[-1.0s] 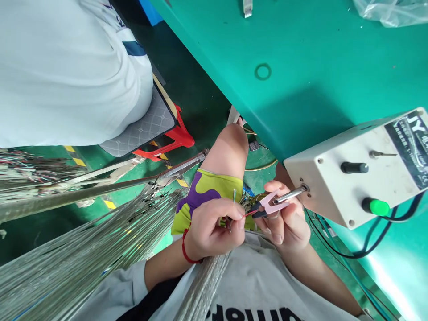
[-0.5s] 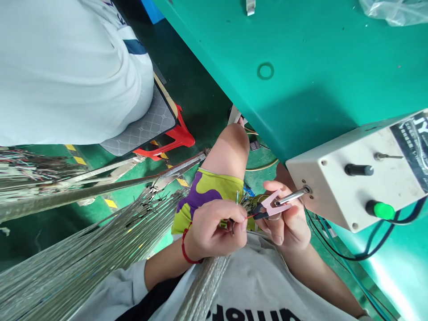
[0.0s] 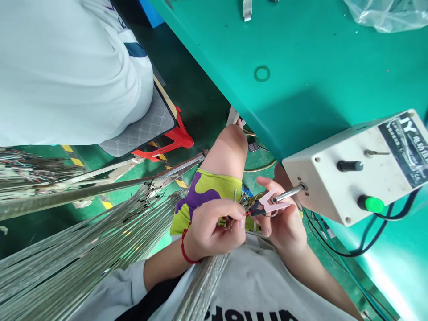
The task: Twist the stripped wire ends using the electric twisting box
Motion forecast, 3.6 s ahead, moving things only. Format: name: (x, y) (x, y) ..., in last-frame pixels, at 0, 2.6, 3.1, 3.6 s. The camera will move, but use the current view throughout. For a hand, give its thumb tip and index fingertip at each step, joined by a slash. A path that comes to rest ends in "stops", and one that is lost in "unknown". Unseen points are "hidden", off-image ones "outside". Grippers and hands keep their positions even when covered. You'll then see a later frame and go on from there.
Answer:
silver cable with stripped colored wire ends: (229, 223) (217, 244) (250, 269) (255, 268)
left hand: (241, 213)/(241, 221) (233, 237)/(231, 242) unknown

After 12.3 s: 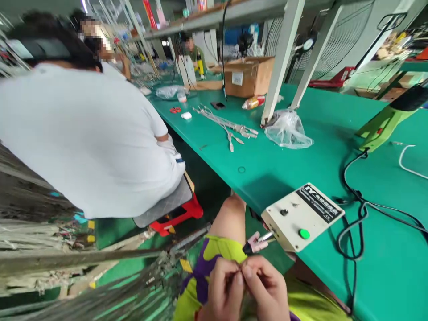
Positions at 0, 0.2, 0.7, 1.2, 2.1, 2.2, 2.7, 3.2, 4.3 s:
silver cable with stripped colored wire ends: (239, 267) (241, 269) (241, 272) (240, 278) (243, 274) (241, 272) (240, 269) (238, 267) (229, 257)
left hand: (238, 270)/(242, 276) (238, 277)/(240, 283) (244, 278)/(243, 275) (248, 280)/(245, 279) (241, 283)/(241, 280) (239, 279)/(238, 274) (244, 275)/(241, 272) (238, 274)/(237, 265) (231, 264)/(230, 252)

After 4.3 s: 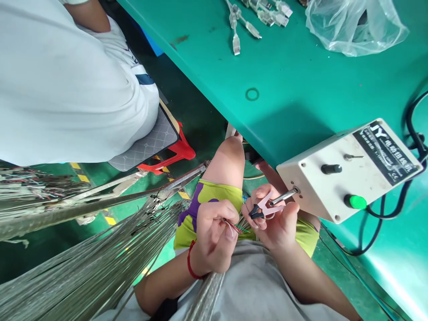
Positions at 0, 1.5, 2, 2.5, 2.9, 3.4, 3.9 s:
silver cable with stripped colored wire ends: (227, 223) (230, 225) (230, 220) (234, 243) (248, 245) (249, 243) (236, 238)
left hand: (230, 231)/(229, 217) (240, 223)/(237, 223) (237, 220)/(231, 224) (240, 243)/(234, 241) (252, 248)/(250, 247) (251, 241)/(251, 241) (246, 233)/(242, 234)
right hand: (296, 200)/(258, 200) (291, 263)/(278, 239) unknown

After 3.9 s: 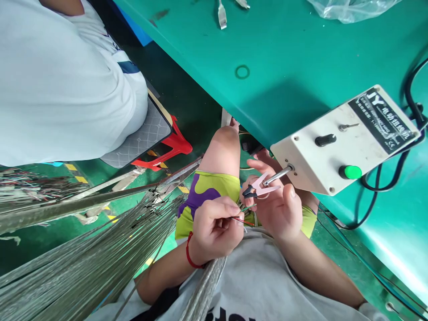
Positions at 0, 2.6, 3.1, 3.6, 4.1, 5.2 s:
silver cable with stripped colored wire ends: (231, 219) (222, 217) (222, 217) (224, 208) stops
left hand: (241, 215)/(236, 215) (230, 213)/(223, 210) (232, 212)/(226, 208) (235, 206)/(228, 202) (237, 204)/(231, 201) (233, 205)/(229, 208)
right hand: (286, 178)/(248, 165) (254, 232)/(245, 236) (278, 190)/(248, 174) (274, 173)/(252, 191) (272, 177)/(243, 176) unknown

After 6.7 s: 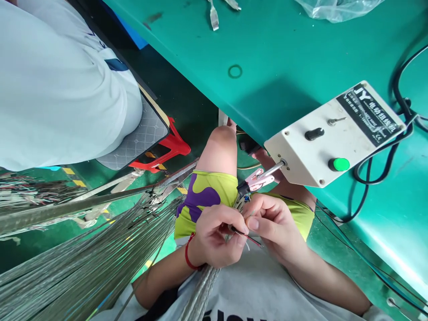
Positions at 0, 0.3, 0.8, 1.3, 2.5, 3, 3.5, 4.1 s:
silver cable with stripped colored wire ends: (235, 230) (217, 217) (211, 203) (222, 207) (220, 209) (216, 225) (218, 217) (220, 209)
left hand: (248, 237)/(243, 234) (228, 218)/(225, 216) (221, 200)/(218, 199) (226, 200)/(232, 196) (231, 204)/(228, 203) (228, 216)/(224, 214) (229, 209)/(229, 210) (230, 204)/(228, 200)
right hand: (244, 219)/(247, 224) (277, 173)/(250, 170) (266, 172)/(241, 170) (266, 174)/(242, 173) unknown

